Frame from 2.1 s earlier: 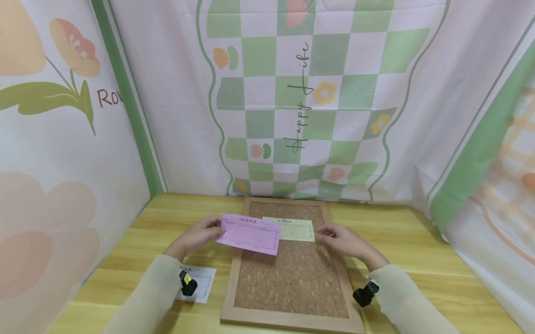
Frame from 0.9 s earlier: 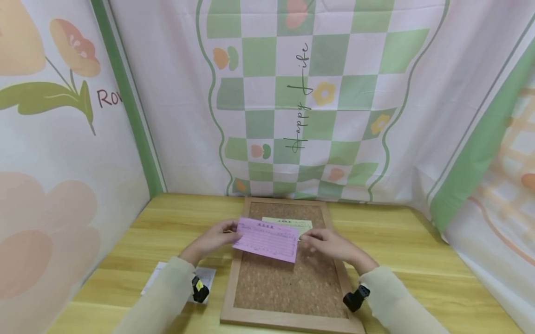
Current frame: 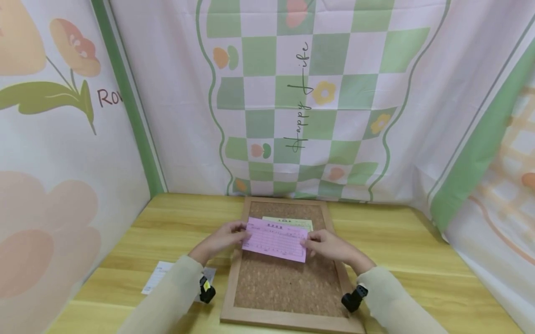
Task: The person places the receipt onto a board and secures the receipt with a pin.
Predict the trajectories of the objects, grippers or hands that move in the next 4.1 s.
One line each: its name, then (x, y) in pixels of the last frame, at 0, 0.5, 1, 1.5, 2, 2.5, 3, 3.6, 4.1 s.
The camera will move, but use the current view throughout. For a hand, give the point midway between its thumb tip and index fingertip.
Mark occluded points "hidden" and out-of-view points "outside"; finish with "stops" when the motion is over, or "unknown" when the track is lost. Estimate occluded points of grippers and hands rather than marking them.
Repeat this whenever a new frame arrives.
pink receipt: (276, 239) (281, 240) (285, 240) (288, 241) (288, 246) (289, 250) stops
left hand: (263, 231) (264, 233) (269, 235) (272, 236) (272, 242) (270, 248) stops
right hand: (312, 245) (317, 245) (322, 245) (327, 246) (328, 248) (329, 252) stops

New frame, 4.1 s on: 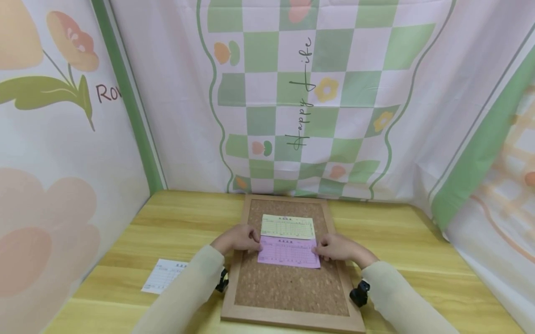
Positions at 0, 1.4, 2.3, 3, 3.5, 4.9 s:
right hand: (329, 253) (329, 253) (332, 251) (339, 245) (348, 244) (370, 249)

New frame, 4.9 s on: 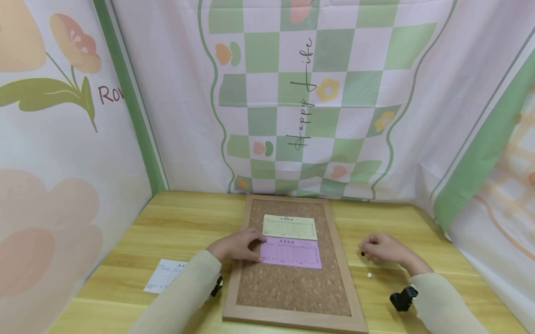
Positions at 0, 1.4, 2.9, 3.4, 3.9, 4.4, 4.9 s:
black push pin: (363, 254) (363, 255) (358, 248) (351, 245) (344, 242) (332, 239) (325, 237)
right hand: (372, 249) (373, 253) (368, 248) (361, 243) (354, 240) (343, 238) (335, 236)

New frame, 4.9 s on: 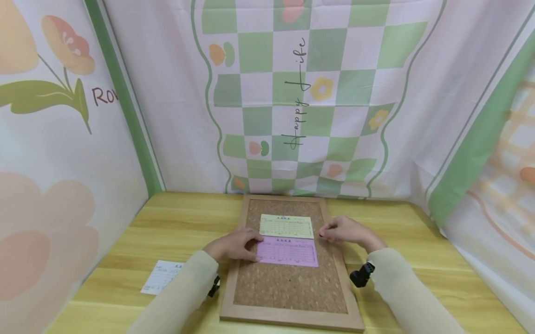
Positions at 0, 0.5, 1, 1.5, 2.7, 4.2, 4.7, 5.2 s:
black push pin: (321, 236) (311, 236) (302, 236) (296, 237) (284, 238) stops
right hand: (331, 234) (322, 235) (313, 235) (307, 236) (295, 236) stops

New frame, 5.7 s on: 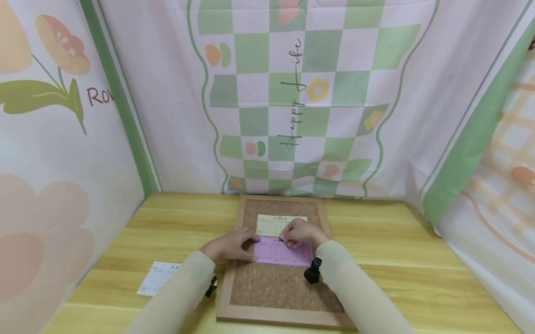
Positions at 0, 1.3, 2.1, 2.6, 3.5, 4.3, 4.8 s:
right hand: (293, 239) (293, 239) (293, 239) (292, 238) (301, 234) (322, 232) (333, 234)

